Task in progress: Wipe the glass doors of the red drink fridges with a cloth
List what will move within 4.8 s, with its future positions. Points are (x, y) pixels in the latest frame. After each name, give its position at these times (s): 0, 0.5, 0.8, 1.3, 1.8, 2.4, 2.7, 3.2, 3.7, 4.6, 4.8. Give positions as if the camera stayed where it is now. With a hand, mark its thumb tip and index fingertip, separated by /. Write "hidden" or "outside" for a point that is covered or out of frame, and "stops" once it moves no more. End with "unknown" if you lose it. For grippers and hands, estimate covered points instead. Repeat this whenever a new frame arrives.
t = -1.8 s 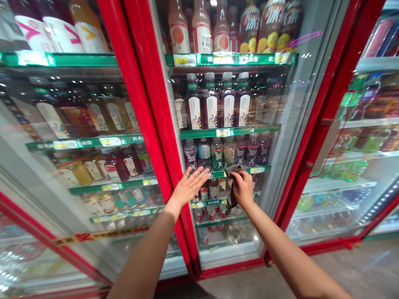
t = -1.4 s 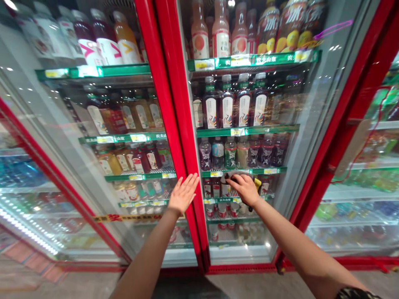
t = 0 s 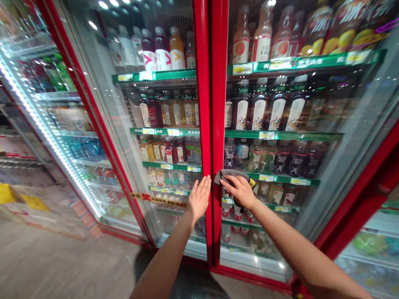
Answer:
gray and yellow cleaning cloth: (234, 177) (232, 173) (235, 193) (239, 193) (246, 187) (284, 194) (287, 196) (304, 195) (325, 202) (325, 194) (326, 200)
left hand: (208, 197)/(212, 179) (208, 200)/(210, 182) (210, 202)/(212, 184) (216, 204)/(219, 186) (221, 202)/(226, 185) unknown
right hand: (231, 185)/(220, 179) (223, 185)/(213, 180) (230, 200)/(220, 198) (232, 199)/(224, 198) (239, 196)/(230, 192) (275, 198)/(264, 187) (282, 199)/(271, 191) (303, 199)/(300, 190) (317, 203)/(313, 197) (313, 200)/(312, 191) (315, 202)/(316, 195)

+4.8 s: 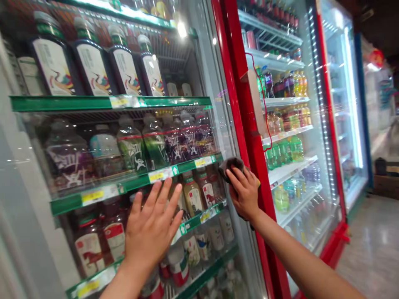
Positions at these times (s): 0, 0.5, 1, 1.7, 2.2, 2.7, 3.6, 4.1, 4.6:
gray and yellow cleaning cloth: (234, 173) (243, 178) (236, 147) (236, 178) (226, 203) (224, 213) (200, 228) (183, 234) (169, 233)
left hand: (182, 212)/(182, 187) (188, 214)/(185, 190) (191, 218)/(184, 190) unknown
right hand: (230, 185)/(223, 172) (242, 179)/(234, 171) (239, 158)/(235, 147) (229, 189)/(226, 176) (221, 214)/(215, 204) (215, 217)/(206, 206) (183, 241)/(167, 239) (164, 244)/(142, 249) (141, 248)/(119, 247)

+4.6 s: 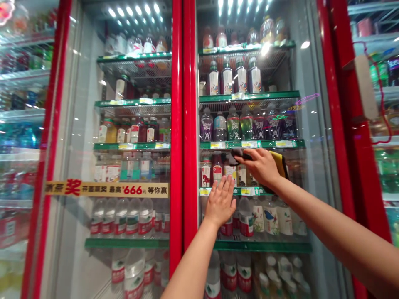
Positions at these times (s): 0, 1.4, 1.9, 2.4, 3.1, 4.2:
gray and yellow cleaning cloth: (259, 159) (218, 161) (220, 170) (210, 159) (211, 172) (247, 173)
left hand: (234, 199)/(234, 182) (209, 213)/(210, 200) (209, 214)/(210, 202) (209, 215)/(211, 200) (208, 217)/(213, 204) (216, 221)/(211, 201)
right hand: (241, 162)/(232, 157) (201, 167)/(195, 164) (205, 177)/(200, 172) (198, 165)/(186, 159) (198, 181)/(185, 178) (237, 181)/(226, 172)

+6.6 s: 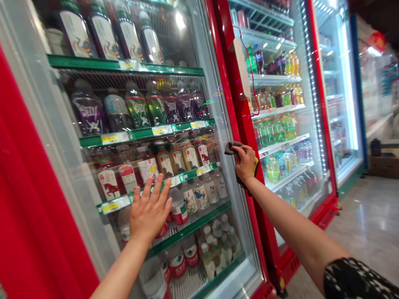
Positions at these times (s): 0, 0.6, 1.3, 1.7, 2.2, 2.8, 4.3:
gray and yellow cleaning cloth: (239, 157) (241, 168) (236, 178) (232, 189) (221, 189) (201, 191) (161, 209)
left hand: (171, 199)/(170, 180) (171, 198)/(171, 179) (171, 199)/(170, 181) (171, 200)/(170, 182) (172, 201)/(171, 183) (173, 204)/(170, 184) (155, 274)/(145, 245)
right hand: (237, 156)/(233, 149) (241, 170)/(238, 164) (232, 175)/(228, 166) (223, 183)/(217, 176) (214, 188)/(207, 181) (198, 189)/(188, 182) (151, 216)/(131, 216)

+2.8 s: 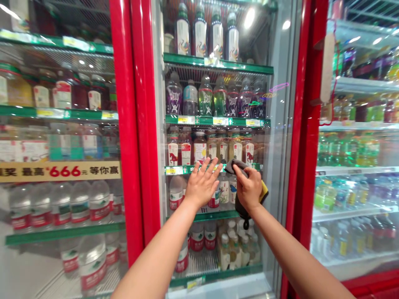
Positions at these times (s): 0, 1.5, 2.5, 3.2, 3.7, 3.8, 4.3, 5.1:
gray and yellow cleaning cloth: (246, 180) (210, 181) (187, 198) (178, 200) (176, 187) (179, 185) (187, 194) (213, 198)
left hand: (218, 182)/(222, 164) (191, 229)/(190, 204) (164, 248)/(166, 222) (164, 249)/(167, 231) (163, 249)/(169, 227) (163, 249)/(167, 226) (164, 250)/(165, 227) (168, 247)/(169, 224)
right hand: (242, 177)/(236, 168) (201, 184)/(189, 177) (173, 204)/(163, 201) (163, 211)/(149, 211) (159, 200)/(144, 197) (162, 191)/(146, 187) (174, 203)/(162, 198) (199, 203)/(187, 198)

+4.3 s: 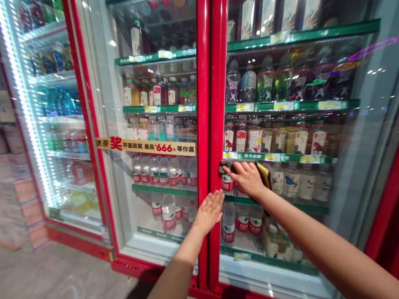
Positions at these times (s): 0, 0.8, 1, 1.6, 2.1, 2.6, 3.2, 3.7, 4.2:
gray and yellow cleaning cloth: (246, 171) (271, 178) (268, 186) (302, 196) (316, 194) (359, 195) (357, 193) (386, 203) (392, 196)
right hand: (233, 177)/(223, 171) (256, 181)/(245, 175) (258, 190)/(246, 184) (287, 196)/(272, 189) (302, 201)/(290, 189) (329, 200)/(337, 183) (343, 205)/(349, 183) (363, 210)/(378, 196) (365, 209)/(383, 196)

